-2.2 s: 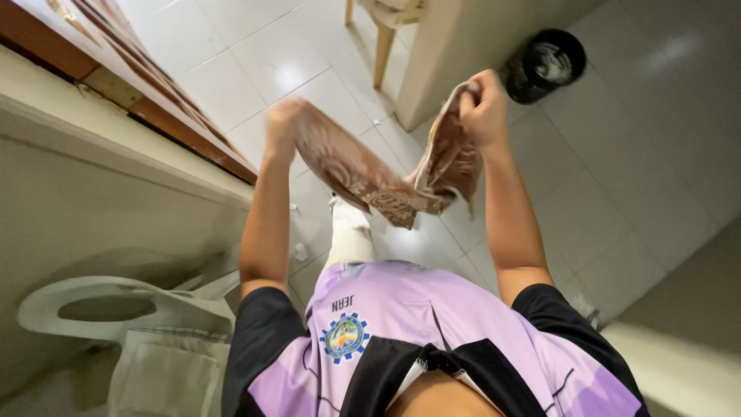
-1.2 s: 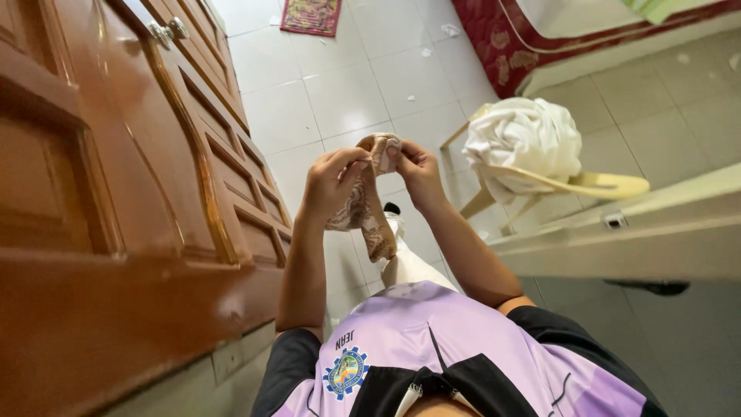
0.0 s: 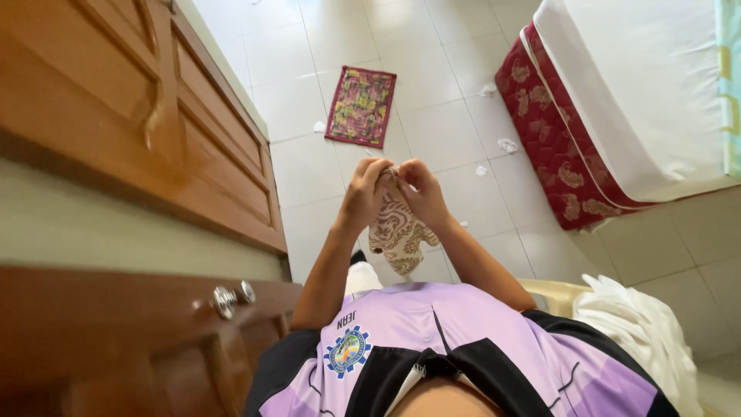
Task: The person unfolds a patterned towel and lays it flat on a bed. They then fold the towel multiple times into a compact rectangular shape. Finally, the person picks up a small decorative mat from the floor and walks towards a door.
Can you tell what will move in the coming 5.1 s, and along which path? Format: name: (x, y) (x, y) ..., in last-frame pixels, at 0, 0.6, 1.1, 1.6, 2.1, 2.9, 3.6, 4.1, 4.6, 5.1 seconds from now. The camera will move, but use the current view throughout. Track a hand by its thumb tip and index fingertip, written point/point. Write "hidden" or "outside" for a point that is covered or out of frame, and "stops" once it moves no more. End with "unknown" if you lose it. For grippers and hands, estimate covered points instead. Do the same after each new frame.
brown and cream patterned towel: (397, 226) (351, 132) (345, 78) outside outside outside outside outside outside outside
left hand: (385, 176)/(388, 163) (353, 99)/(355, 97) (337, 3)/(342, 1) outside outside outside outside outside outside outside
right hand: (398, 180)/(400, 173) (362, 111)/(362, 108) (350, 60)/(347, 49) (388, 48)/(389, 39) (432, 5)/outside outside outside outside outside outside

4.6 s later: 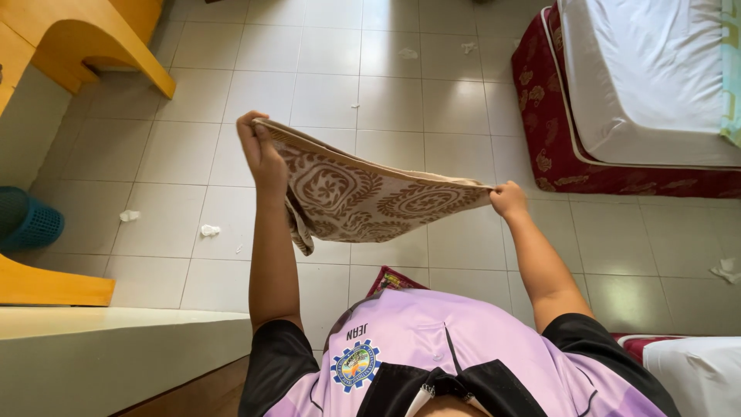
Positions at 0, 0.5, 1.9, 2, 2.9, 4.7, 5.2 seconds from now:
brown and cream patterned towel: (365, 197) (351, 217) (460, 219) (473, 217) (581, 139) outside (550, 224)
left hand: (261, 124)/(271, 119) (375, 166)/(378, 158) (535, 185)/(542, 177) (555, 178)/(561, 169) outside outside (459, 142)/(459, 142)
right hand: (491, 190)/(494, 192) (387, 190)/(387, 177) (476, 228)/(475, 225) (487, 239)/(488, 236) (669, 293)/(667, 293) unknown

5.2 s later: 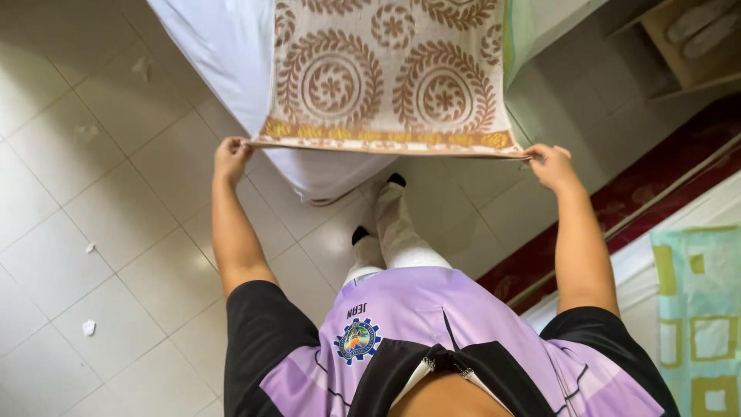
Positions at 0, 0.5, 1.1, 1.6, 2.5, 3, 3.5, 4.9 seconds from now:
brown and cream patterned towel: (388, 70) (392, 102) (403, 53) (404, 38) (379, 25) (358, 33) (336, 37) (327, 44)
left hand: (245, 141)/(246, 138) (254, 162)/(254, 160) (269, 30)/(260, 32) outside outside outside outside (259, 42)/(252, 49)
right hand: (531, 158)/(526, 150) (530, 166)/(527, 159) (529, 68)/(533, 64) (513, 2)/outside outside outside outside outside

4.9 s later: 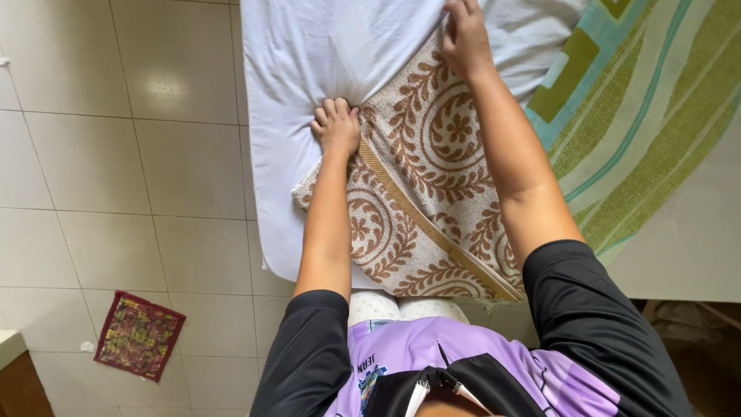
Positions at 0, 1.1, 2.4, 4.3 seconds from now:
brown and cream patterned towel: (423, 191) (454, 240) (391, 391) hidden
left hand: (357, 111)/(345, 108) (338, 173)/(354, 157) (193, 307)/(199, 308) (244, 269)/(236, 259)
right hand: (449, 26)/(449, 7) (446, 278)/(467, 267) outside unknown

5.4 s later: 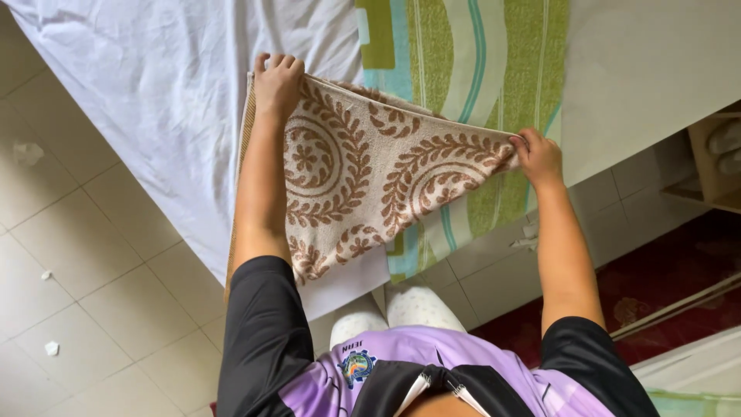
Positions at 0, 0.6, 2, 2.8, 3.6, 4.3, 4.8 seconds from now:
brown and cream patterned towel: (359, 174) (372, 170) (338, 206) (324, 238) (335, 234) (318, 221) (294, 225)
left hand: (301, 70)/(300, 71) (271, 90)/(264, 73) (231, 340)/(228, 336) (258, 344)/(233, 345) (311, 313)/(291, 306) (255, 321)/(232, 313) (216, 324)/(219, 322)
right hand: (509, 137)/(518, 136) (543, 160)/(553, 155) (531, 168)/(536, 152) (483, 212)/(480, 203) (431, 261)/(430, 251) (293, 310)/(287, 289) (258, 328)/(226, 325)

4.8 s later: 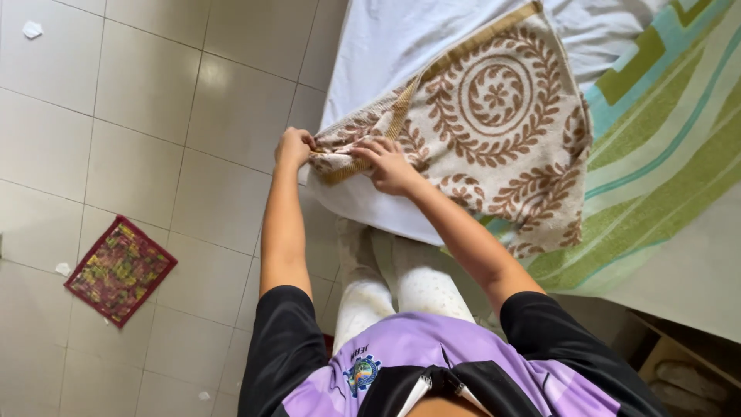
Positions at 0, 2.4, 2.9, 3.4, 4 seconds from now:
brown and cream patterned towel: (486, 127) (485, 141) (461, 131) (464, 134) (476, 139)
left hand: (307, 140)/(313, 141) (291, 167)/(290, 165) (297, 159)/(287, 167) (300, 160)/(294, 147) (410, 179)/(413, 154)

